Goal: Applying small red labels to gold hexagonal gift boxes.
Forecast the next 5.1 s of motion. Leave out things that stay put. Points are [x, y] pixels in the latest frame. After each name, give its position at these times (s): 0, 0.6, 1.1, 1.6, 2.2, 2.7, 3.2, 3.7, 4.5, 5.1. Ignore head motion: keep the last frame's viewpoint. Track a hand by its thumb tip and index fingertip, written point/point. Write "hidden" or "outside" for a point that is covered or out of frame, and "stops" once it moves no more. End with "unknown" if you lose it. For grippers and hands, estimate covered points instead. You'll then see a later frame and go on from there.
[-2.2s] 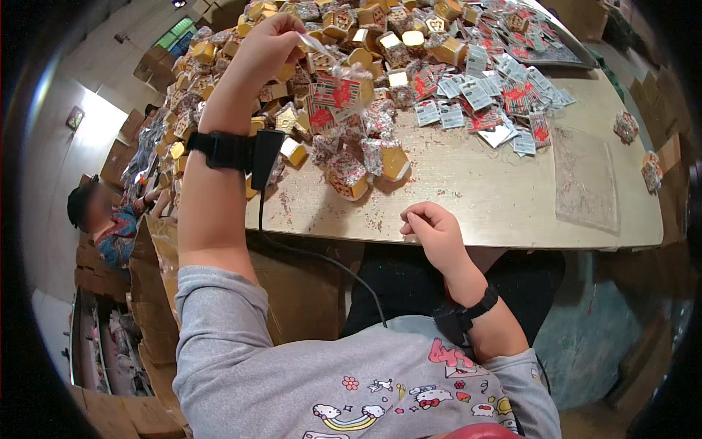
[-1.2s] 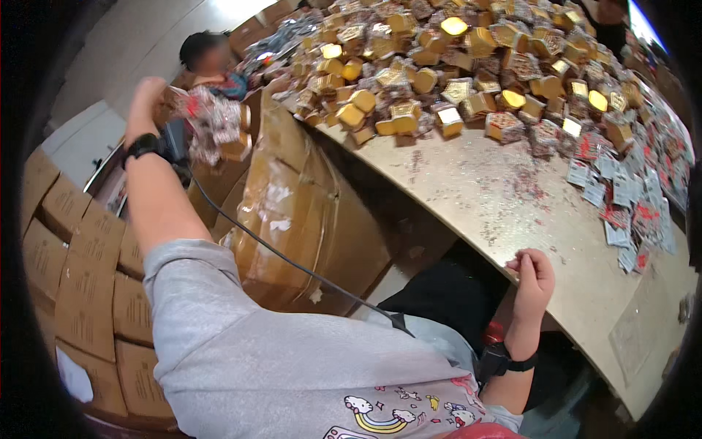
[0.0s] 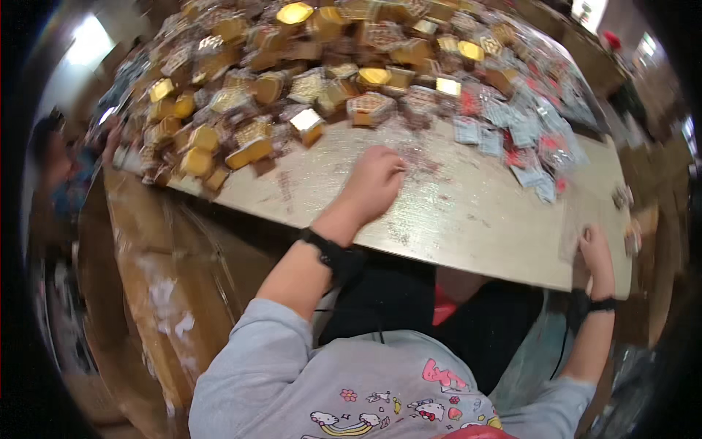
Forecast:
red and white string tag: hidden hidden hidden [477, 101] hidden hidden [419, 225] [434, 170] hidden hidden
left hand: [401, 173]/[401, 165] [413, 164]/[410, 160] [456, 164]/[462, 152] [474, 124]/[468, 125] [454, 177]/[460, 175] [440, 191]/[443, 190] [399, 222]/[401, 223] [418, 204]/[414, 196] [438, 203]/[445, 188] [505, 139]/[523, 127]
right hand: [583, 237]/[586, 229] [601, 228]/[605, 229] [600, 242]/[602, 238] [592, 246]/[592, 239] [485, 186]/[481, 178] [473, 191]/[468, 185] [474, 192]/[472, 185] [475, 191]/[472, 184] [591, 244]/[591, 238] [594, 256]/[594, 254]

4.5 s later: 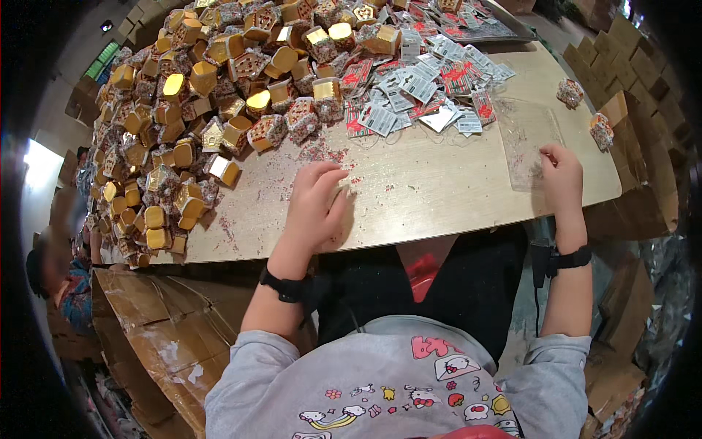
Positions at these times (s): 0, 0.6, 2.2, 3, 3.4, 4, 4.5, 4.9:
bunch of red striped tags: hidden hidden [407, 202] [400, 223] [392, 237] [386, 242] [394, 222] [389, 231]
left hand: [344, 191]/[343, 174] [403, 95]/[416, 74] [398, 218]/[405, 197] [383, 195]/[382, 193] [378, 214]/[372, 212] [386, 228]/[385, 207] [377, 236]/[373, 234] [374, 197]/[377, 175]
right hand: [546, 154]/[545, 148] [553, 166]/[554, 164] [425, 161]/[422, 158] [392, 204]/[398, 198] [393, 208]/[385, 195] [389, 226]/[378, 217] [382, 238]/[368, 229] [396, 205]/[386, 200]

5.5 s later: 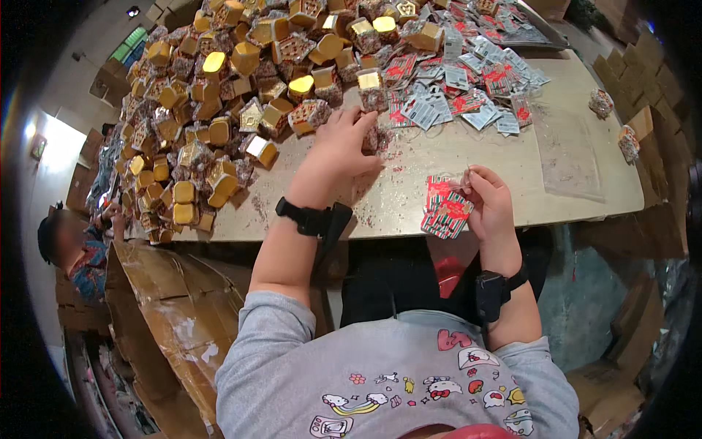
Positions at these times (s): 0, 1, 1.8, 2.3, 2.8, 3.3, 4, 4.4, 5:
gold house ornament with sprinkled roof: [369, 136] [385, 147] [386, 144] [380, 143] [381, 145] [384, 148] [347, 136] stops
bunch of red striped tags: [446, 209] [436, 209] [433, 212] [433, 210] [432, 213] [432, 213] [431, 182] [441, 190] [441, 190]
red striped string tag: hidden hidden hidden hidden hidden hidden [397, 167] [408, 170] [424, 174]
left hand: [375, 153]/[373, 117] [388, 167]/[377, 125] [384, 160]/[379, 124] [389, 163]/[374, 121] [383, 163]/[376, 122] [387, 167]/[380, 124] [359, 143]/[335, 114] [418, 201]/[430, 172] [432, 182]/[433, 162]
right hand: [471, 175]/[464, 169] [414, 159]/[412, 157] [410, 161]/[410, 156] [409, 159]/[404, 158] [407, 161]/[404, 160] [408, 165]/[406, 161] [452, 138]/[442, 139] [490, 136]/[478, 135] [480, 135]/[469, 135]

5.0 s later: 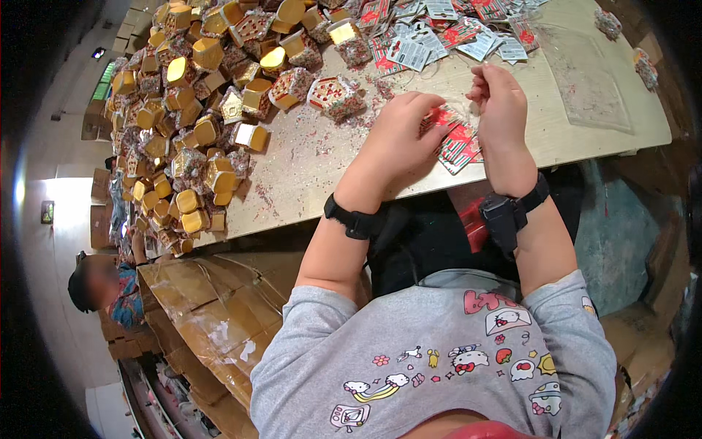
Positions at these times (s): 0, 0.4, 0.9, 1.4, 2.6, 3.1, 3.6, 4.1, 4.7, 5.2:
red striped string tag: [432, 119] [420, 110] [409, 110] [390, 125] [409, 126] [409, 129] [410, 129] [408, 130] [401, 119] [432, 124]
left hand: [442, 126]/[440, 103] [425, 113]/[425, 96] [414, 112]/[417, 80] [405, 118]/[407, 94] [395, 114]/[400, 98] [404, 112]/[409, 97] [408, 115]/[413, 100] [407, 117]/[416, 96] [415, 115]/[415, 97] [430, 137]/[429, 126]
right hand: [487, 65]/[475, 66] [471, 69]/[458, 73] [436, 91]/[432, 94] [470, 89]/[466, 86] [570, 72]/[571, 71] [582, 69]/[585, 66] [588, 69]/[587, 66] [533, 62]/[529, 57] [438, 110]/[434, 104] [440, 115]/[431, 110]

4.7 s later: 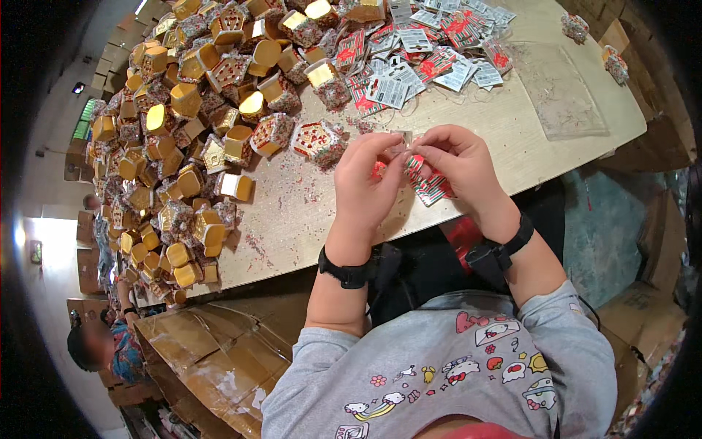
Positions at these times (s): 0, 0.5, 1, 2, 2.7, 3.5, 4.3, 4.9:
gold house ornament with sprinkled roof: [271, 134] [271, 134] [271, 134] [271, 134] [273, 142] [358, 196] stops
red striped string tag: [386, 162] [417, 165] [395, 173] hidden [379, 167] stops
left hand: [400, 156]/[399, 139] [416, 177]/[416, 169] [418, 177]/[415, 159] [414, 179]/[409, 177] [288, 151]/[256, 132] [370, 215]/[343, 187] [365, 213]/[348, 191] [364, 215]/[348, 194]
right hand: [421, 149]/[416, 143] [425, 155]/[415, 150] [421, 165]/[409, 163] [424, 167]/[418, 169] [413, 168]/[409, 165] [403, 193]/[400, 187] stops

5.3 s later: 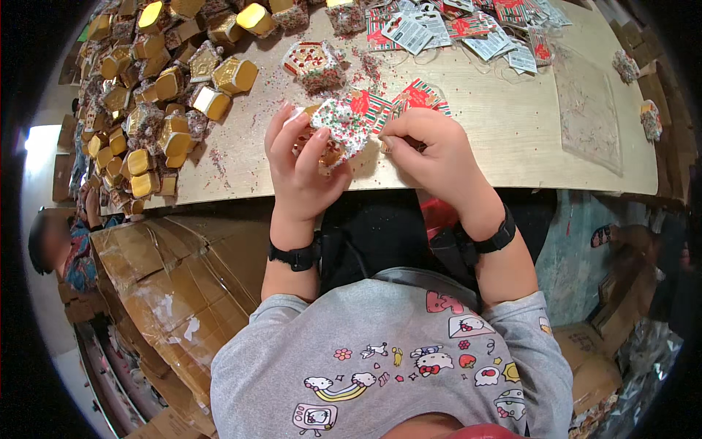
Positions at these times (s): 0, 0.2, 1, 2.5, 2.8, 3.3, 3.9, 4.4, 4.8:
gold house ornament with sprinkled roof: [336, 133] [336, 133] [342, 131] [284, 111] stops
bunch of red striped tags: [419, 100] [419, 100] [419, 100] [421, 133] [410, 135] [422, 137] [436, 139] stops
red striped string tag: [371, 108] [371, 108] [371, 108] [407, 84] [387, 80] [394, 102] [363, 109] stops
left hand: [339, 155]/[330, 129] [339, 154]/[333, 130] [343, 158]/[334, 123] [392, 114]/[404, 74] [388, 118]/[400, 80] [381, 118]/[380, 95] [410, 149]/[421, 141] [412, 153]/[423, 142] [405, 148]/[415, 138]
right hand: [390, 142]/[386, 135] [389, 143]/[385, 135] [385, 147]/[382, 138] [434, 98]/[428, 105] [416, 109]/[414, 110] [404, 129]/[409, 128] [593, 84]/[592, 76] [575, 101]/[572, 97] [595, 115]/[596, 114]

